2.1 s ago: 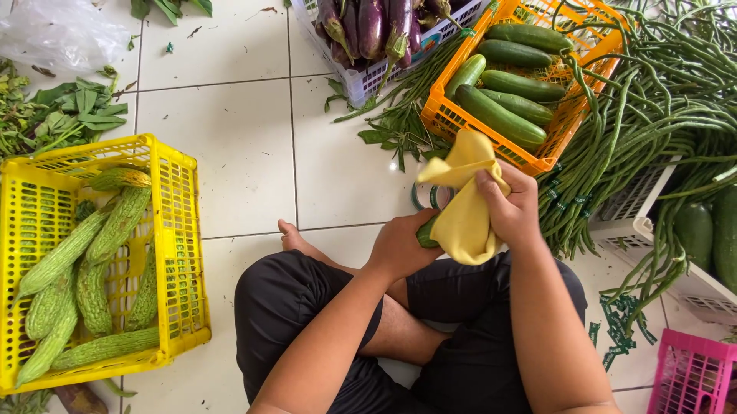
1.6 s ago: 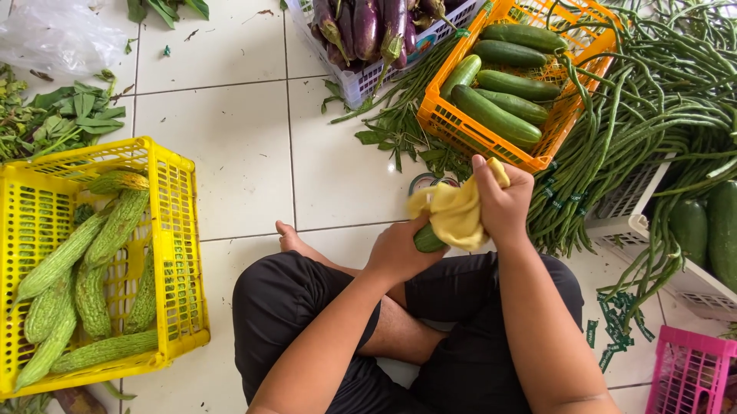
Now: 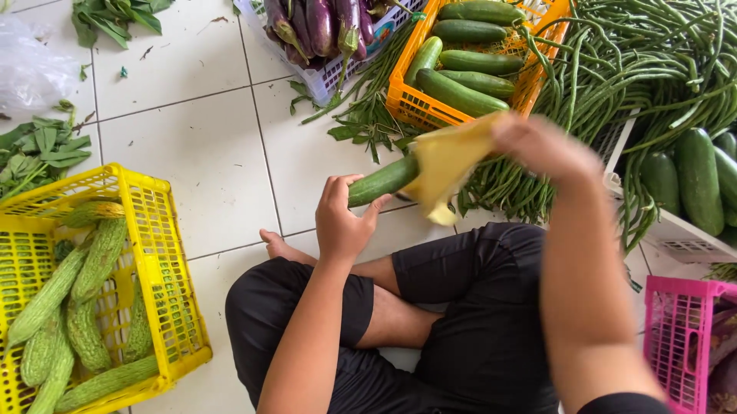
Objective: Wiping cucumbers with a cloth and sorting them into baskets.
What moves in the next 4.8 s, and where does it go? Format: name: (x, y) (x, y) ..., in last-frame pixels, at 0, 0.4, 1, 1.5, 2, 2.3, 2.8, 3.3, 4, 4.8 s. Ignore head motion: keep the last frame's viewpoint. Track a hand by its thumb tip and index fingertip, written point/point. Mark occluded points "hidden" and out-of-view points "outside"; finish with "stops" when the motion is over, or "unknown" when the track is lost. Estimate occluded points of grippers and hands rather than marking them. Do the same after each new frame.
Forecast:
yellow cloth: (451, 161) (460, 153) (475, 140) (451, 149) (444, 190) (447, 184) (398, 157) (455, 126) (430, 139) (427, 137)
green cucumber: (383, 182) (393, 176) (405, 185) (408, 193) (411, 200) (414, 193) (385, 205) (418, 189) (407, 195) (407, 188)
left hand: (390, 195)/(362, 179) (396, 195)/(366, 179) (401, 193)/(384, 191) (410, 213)/(409, 212) (418, 226)/(417, 204) (411, 215)/(411, 211) (404, 202)/(401, 206) (417, 213)/(404, 207) (416, 220)/(395, 198) (405, 223)/(402, 211)
right hand: (504, 114)/(495, 132) outside/(725, 41) (513, 116)/(484, 115) (427, 176)/(395, 181) (463, 137)/(451, 141) (471, 135)/(443, 136) (402, 177)/(410, 154) (457, 145)/(454, 131) (435, 155)/(435, 129) (442, 151)/(439, 125)

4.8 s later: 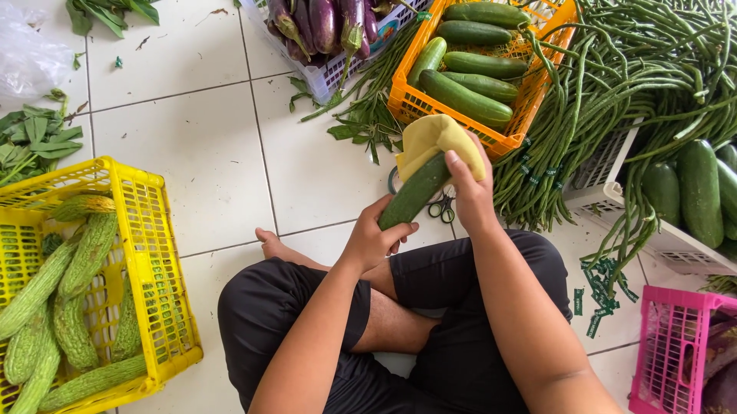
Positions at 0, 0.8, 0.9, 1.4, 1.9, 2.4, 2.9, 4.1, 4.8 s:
yellow cloth: (438, 140) (429, 183) (417, 206) (398, 224) (408, 178) (499, 130) (503, 109) (472, 149) (432, 136)
green cucumber: (415, 192) (391, 186) (385, 183) (371, 177) (383, 186) (366, 182) (387, 179) (430, 205) (393, 178)
left hand: (412, 227)/(409, 215) (399, 201)/(353, 159) (401, 199)/(353, 156) (408, 193)/(362, 160) (417, 197)/(395, 178) (394, 188)/(376, 181) (409, 200)/(393, 180) (429, 236)/(423, 198) (408, 208)/(389, 180)
right hand: (453, 156)/(450, 129) (424, 156)/(417, 157) (417, 164)/(407, 172) (413, 172)/(384, 184) (404, 182)/(400, 165) (553, 134)/(532, 123) (527, 125)/(511, 117) (518, 134)/(509, 109) (446, 154)/(438, 145)

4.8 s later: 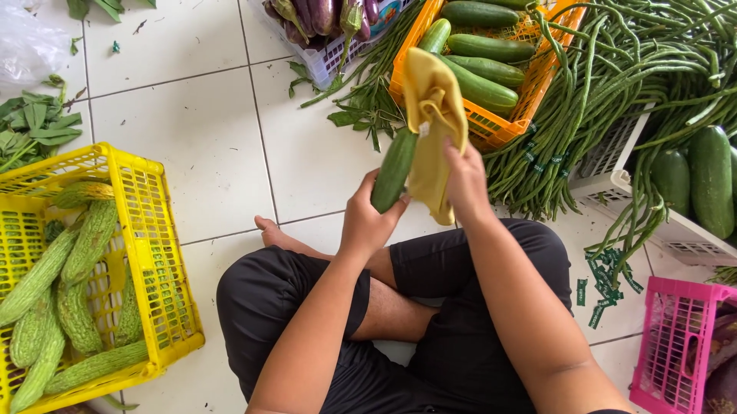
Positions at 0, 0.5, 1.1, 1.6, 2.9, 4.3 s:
yellow cloth: (435, 127) (420, 166) (437, 208) (369, 158) (429, 185) (417, 179)
green cucumber: (394, 170) (396, 171) (409, 237) (375, 202) (427, 226) (419, 229)
left hand: (409, 201)/(390, 172) (412, 202)/(393, 174) (429, 247)/(430, 226) (403, 203)/(384, 182) (434, 243)/(434, 213) (428, 246)/(425, 221)
right hand: (449, 145)/(441, 135) (433, 148)/(420, 150) (458, 158)/(458, 181) (383, 171)/(387, 129) (447, 152)/(450, 165) (431, 155)/(434, 156)

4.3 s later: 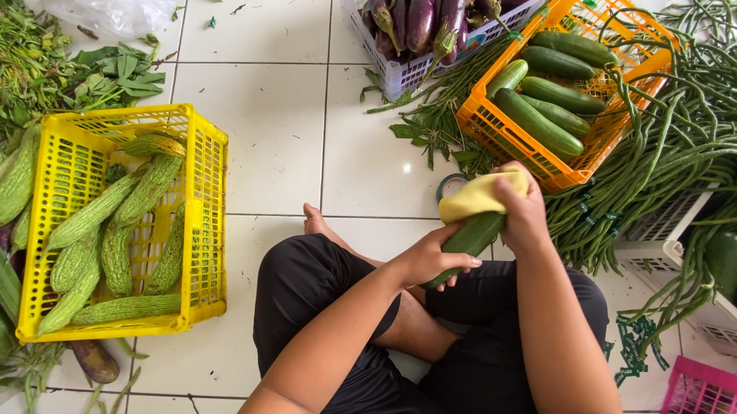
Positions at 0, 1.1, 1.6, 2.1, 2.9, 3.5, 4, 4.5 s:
yellow cloth: (478, 195) (465, 165) (441, 180) (494, 230) (449, 186) (423, 206) (472, 211) (500, 208)
green cucumber: (466, 245) (457, 215) (440, 218) (465, 246) (443, 244) (383, 157) (422, 196) (453, 232)
left hand: (474, 262)/(472, 239) (473, 236)/(459, 207) (463, 227)/(450, 214) (481, 272)/(482, 234) (456, 228)/(461, 213) (403, 192)/(385, 158) (419, 181)/(403, 190) (442, 206)/(421, 253)
right hand: (499, 175)/(500, 177) (486, 181)/(502, 146) (467, 183)/(464, 150) (544, 186)/(521, 201) (463, 186)/(493, 144) (430, 214)/(431, 176) (483, 191)/(479, 195) (524, 189)/(524, 202)

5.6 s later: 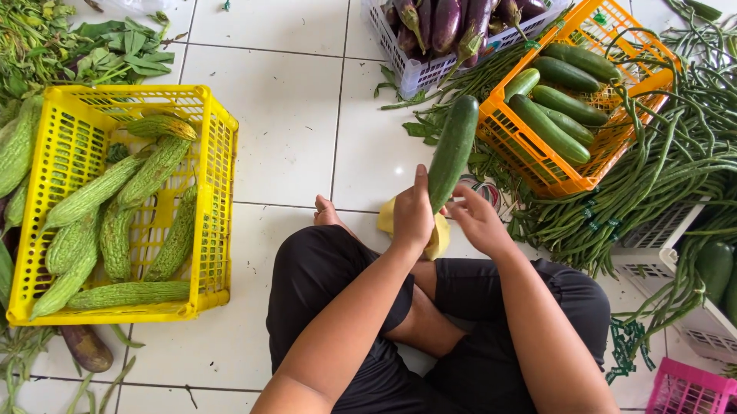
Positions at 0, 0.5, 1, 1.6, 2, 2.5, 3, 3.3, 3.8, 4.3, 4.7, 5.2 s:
green cucumber: (451, 153) (511, 166) (574, 102) (579, 102) (623, 110) stops
large green cucumber: outside outside outside outside outside outside outside outside outside outside (662, 212) (445, 172)
left hand: (424, 163)/(448, 205) (483, 209)/(471, 207) (498, 242)/(481, 237) (492, 255)/(480, 244) (489, 253)/(480, 242) (489, 254)/(479, 245) (488, 250)/(470, 249) (486, 246)/(464, 248) (480, 241)/(460, 246) (488, 244)/(467, 246) (523, 266)/(514, 197) (472, 188)/(457, 195)
right hand: (450, 207)/(441, 190) (500, 180)/(502, 169) (560, 125)/(585, 111) (563, 126)/(574, 117) (571, 135)/(573, 128) (598, 218)/(598, 208) (694, 277)/(705, 270) outside (736, 236)/outside outside (620, 213)/(645, 193) (456, 225)/(450, 218)

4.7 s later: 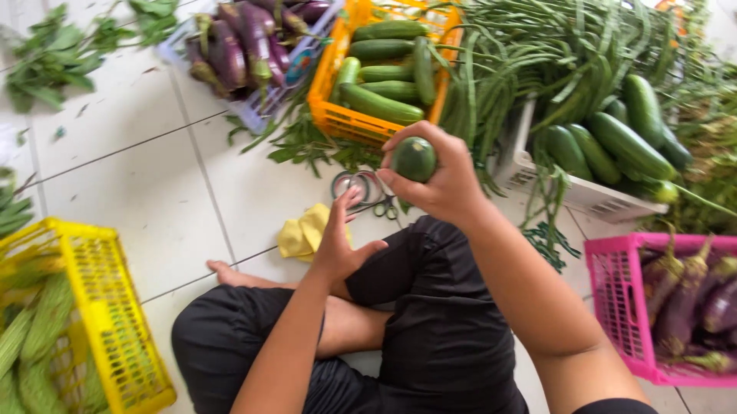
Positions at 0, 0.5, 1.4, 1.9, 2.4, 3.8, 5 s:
yellow cloth: (304, 232) (304, 232) (344, 214) (373, 285) (362, 273) (326, 342) (337, 321)
large green cucumber: (415, 160) (274, 202) (288, 257) (288, 342) (304, 333) (318, 351) (331, 358)
left hand: (388, 245)/(353, 190) (294, 207)/(298, 215) (305, 263)/(304, 268) (313, 354)/(312, 353) (332, 355)/(321, 353) (339, 391)/(326, 367) (350, 386)/(326, 340)
right hand: (381, 178)/(389, 153) (328, 236)/(327, 229) (370, 192)/(360, 188) (401, 263)/(403, 270) (394, 241)/(384, 238) (339, 339)/(347, 342) (325, 318)/(333, 309)

